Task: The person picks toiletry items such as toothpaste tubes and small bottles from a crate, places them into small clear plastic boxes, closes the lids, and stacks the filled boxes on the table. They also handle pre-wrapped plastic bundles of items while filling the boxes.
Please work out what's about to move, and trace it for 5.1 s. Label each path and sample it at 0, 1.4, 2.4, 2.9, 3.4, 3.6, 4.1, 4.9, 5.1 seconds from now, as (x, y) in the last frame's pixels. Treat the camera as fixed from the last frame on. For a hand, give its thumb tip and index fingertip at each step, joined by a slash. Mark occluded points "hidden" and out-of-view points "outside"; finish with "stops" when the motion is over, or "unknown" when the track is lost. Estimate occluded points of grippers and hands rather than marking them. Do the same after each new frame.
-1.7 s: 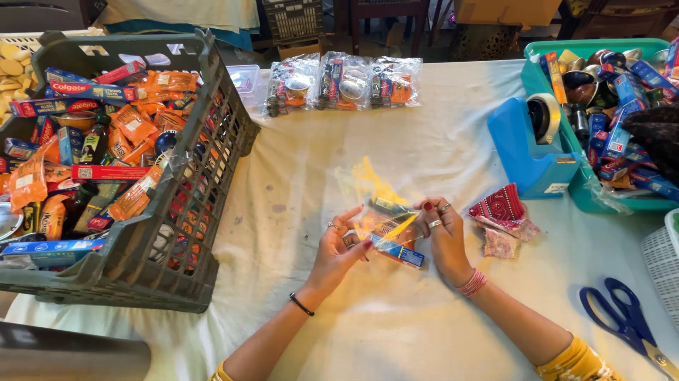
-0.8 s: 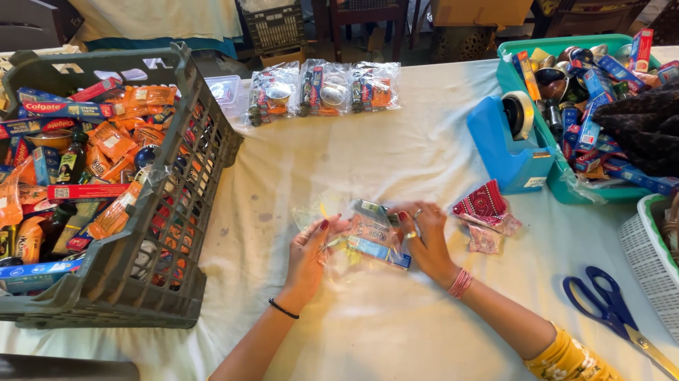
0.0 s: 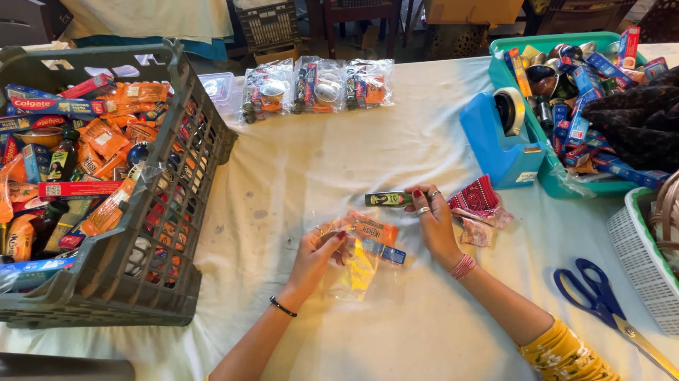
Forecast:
clear plastic bag: (352, 265) (352, 270) (355, 275) (360, 280) (358, 281) (358, 280) (371, 284) stops
small dark green bottle: (390, 199) (386, 197) (385, 205) (392, 216) (399, 213) (395, 208) (384, 226) (349, 249) (348, 252)
left hand: (340, 234)/(348, 223) (351, 241)/(353, 231) (356, 247)/(358, 219) (354, 244)/(357, 221) (356, 247)/(356, 221) (356, 246)/(355, 223) (362, 251)/(361, 226) (359, 249)/(344, 213) (367, 254)/(341, 213)
right hand: (416, 192)/(408, 193) (402, 200)/(405, 182) (405, 203)/(405, 178) (407, 206)/(402, 184) (413, 204)/(408, 180) (413, 205)/(412, 177) (401, 219)/(395, 188) (363, 249)/(359, 226) (365, 243)/(360, 229)

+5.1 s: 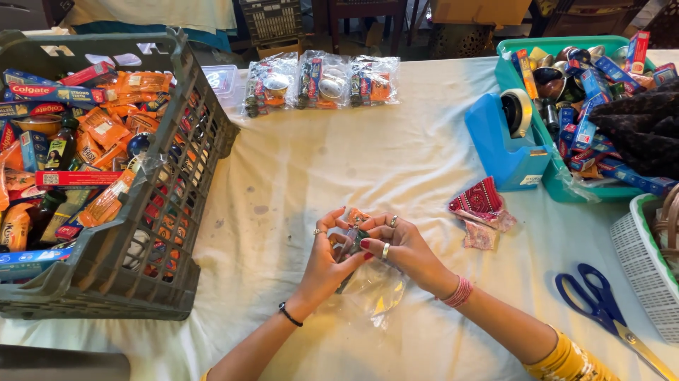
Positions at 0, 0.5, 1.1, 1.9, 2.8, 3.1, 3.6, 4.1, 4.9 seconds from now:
clear plastic bag: (371, 280) (376, 260) (378, 273) (339, 216) (343, 229) (346, 234) (351, 239) stops
small dark green bottle: (350, 252) (370, 229) (355, 255) (319, 237) (323, 245) (327, 247) stops
small Colgate toothpaste carton: (385, 254) (385, 254) (385, 254) (376, 250) (376, 242) (371, 233) (406, 155) (372, 158) (357, 185)
left hand: (370, 255)/(344, 212) (366, 256)/(376, 252) (365, 254)/(378, 249) (329, 221)/(328, 215) (330, 226)/(334, 214) (340, 233)/(340, 225) (350, 240)/(344, 236) (347, 240)/(345, 238) (349, 241)/(353, 225)
right hand: (368, 243)/(364, 229) (400, 206)/(403, 199) (386, 223)/(381, 227) (377, 250)/(375, 220) (394, 219)/(385, 220) (377, 247)/(373, 226) (410, 172)/(445, 124) (381, 173)/(396, 119) (370, 195)/(360, 145)

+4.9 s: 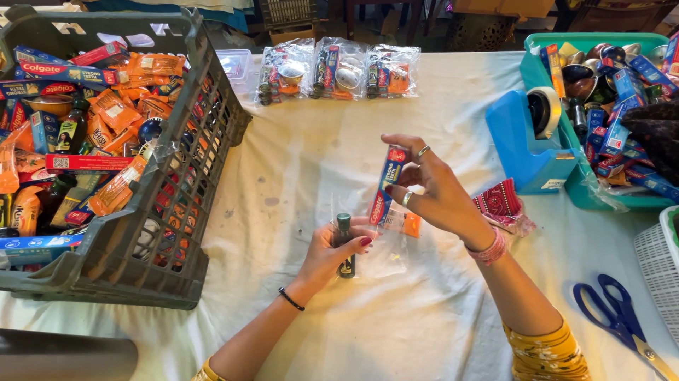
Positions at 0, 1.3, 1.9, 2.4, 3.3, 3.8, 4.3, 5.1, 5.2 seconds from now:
clear plastic bag: (368, 238) (369, 232) (362, 232) (368, 237) (365, 232) (364, 234) (375, 207) (378, 201) (381, 203)
small dark green bottle: (345, 248) (340, 243) (342, 243) (345, 245) (341, 241) (341, 242) (348, 207) (351, 205) (354, 208)
small Colgate toothpaste carton: (387, 186) (356, 239) (358, 241) (362, 243) (357, 240) (357, 240) (365, 207) (370, 204) (373, 203)
orange sachet: (401, 222) (394, 221) (411, 152) (384, 173) (379, 214) (378, 245) (392, 212) (400, 206) (400, 208)
left hand: (366, 239)/(370, 222) (358, 230)/(363, 225) (361, 232)/(363, 222) (366, 236)/(369, 221) (355, 232)/(357, 221) (356, 232)/(361, 214) (365, 205)/(370, 187) (370, 217)/(373, 204) (371, 220)/(374, 210)
right hand: (393, 194)/(386, 139) (384, 222)/(385, 196) (414, 155)/(429, 130) (392, 171)/(399, 145) (381, 201)/(383, 192) (391, 217)/(392, 207) (402, 216)/(395, 183) (416, 220)/(404, 206) (417, 220)/(402, 207)

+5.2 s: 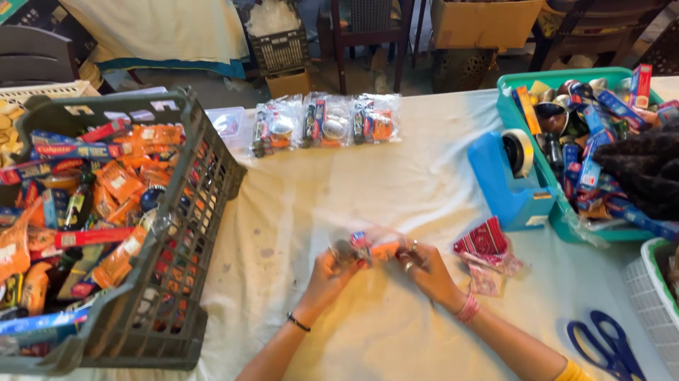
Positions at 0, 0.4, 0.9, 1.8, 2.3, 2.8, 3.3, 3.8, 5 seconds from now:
clear plastic bag: (368, 244) (370, 244) (367, 247) (381, 239) (381, 234) (350, 138) (280, 120) (272, 115) (272, 115)
small dark green bottle: (344, 251) (349, 255) (348, 260) (360, 239) (367, 238) (340, 146) (271, 132) (264, 127) hidden
small Colgate toothpaste carton: (361, 246) (367, 250) (365, 253) (376, 237) (382, 233) (349, 141) (282, 126) (276, 121) hidden
orange sachet: (385, 250) (389, 250) (388, 253) (397, 243) (405, 236) (369, 138) (297, 118) (290, 125) hidden
left hand: (360, 263)/(361, 253) (362, 266)/(362, 254) (354, 271)/(357, 260) (365, 262)/(363, 238) (376, 269)/(370, 240) (385, 277)/(384, 273) (386, 281)/(390, 269) (389, 278)/(395, 267) outside/(250, 376)
right hand: (403, 260)/(388, 249) (418, 264)/(397, 241) (404, 257)/(392, 243) (408, 245)/(398, 239) (415, 231)/(406, 234) (377, 128)/(372, 137) (301, 105)/(301, 115) (293, 106)/(299, 88) (386, 256)/(382, 234)

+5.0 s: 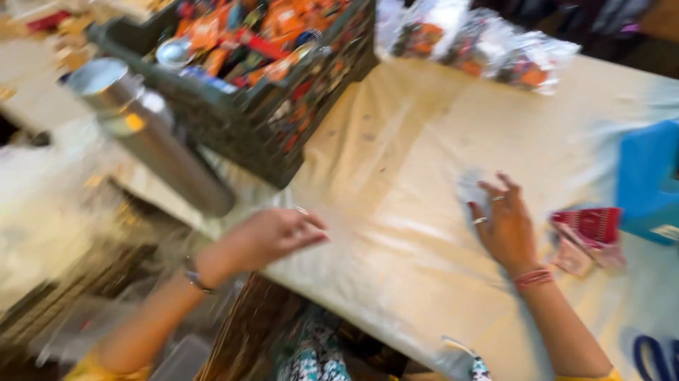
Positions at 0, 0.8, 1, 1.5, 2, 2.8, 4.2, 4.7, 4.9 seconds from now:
pre-wrapped toiletry bundle: (534, 61) (534, 61) (534, 61) (534, 61) (534, 61) (533, 49) (462, 154) (441, 210) (437, 202)
clear plastic hinged box: hidden hidden (196, 293) (377, 242) (422, 210) (443, 191) (435, 202) (439, 207) (431, 193)
left hand: (321, 242)/(317, 236) (188, 293)/(177, 283) (161, 294)/(157, 289) (399, 195)/(394, 197) (395, 166)/(354, 169) (412, 181)/(422, 159) (408, 177)/(415, 154) (406, 173)/(411, 167) (406, 177)/(402, 153)
right hand: (473, 209)/(481, 187) (479, 207)/(484, 185) (476, 210)/(483, 189) (478, 214)/(484, 194) (479, 206)/(479, 199) (503, 61)/(513, 73) (500, 125)/(490, 123) (449, 189)/(445, 183) (445, 178)/(449, 166)

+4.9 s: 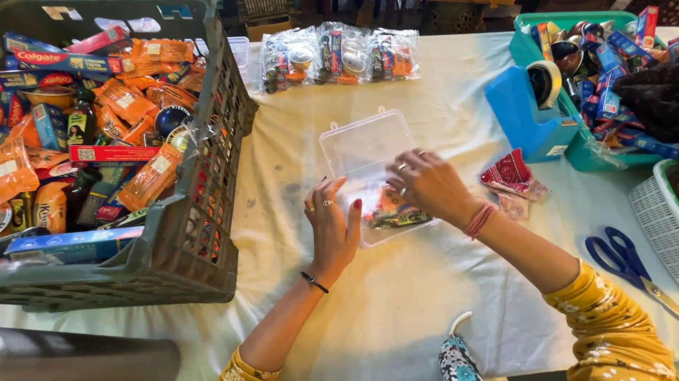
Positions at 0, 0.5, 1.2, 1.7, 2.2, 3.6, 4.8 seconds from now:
pre-wrapped toiletry bundle: (395, 210) (391, 207) (398, 200) (395, 200) (344, 170) (276, 164) (276, 164)
clear plastic hinged box: (393, 206) (389, 201) (398, 198) (393, 195) (341, 167) (275, 162) (275, 162)
left hand: (357, 201)/(340, 180) (383, 227)/(376, 197) (397, 238)/(352, 173) (390, 240)/(386, 203) (358, 206)/(349, 181) (384, 281)/(375, 275) outside
right hand: (391, 184)/(387, 171) (410, 207)/(399, 191) (458, 134)/(426, 140) (423, 195)/(417, 191) (387, 184)/(371, 159) (386, 195)/(373, 184) (384, 194)/(374, 185)

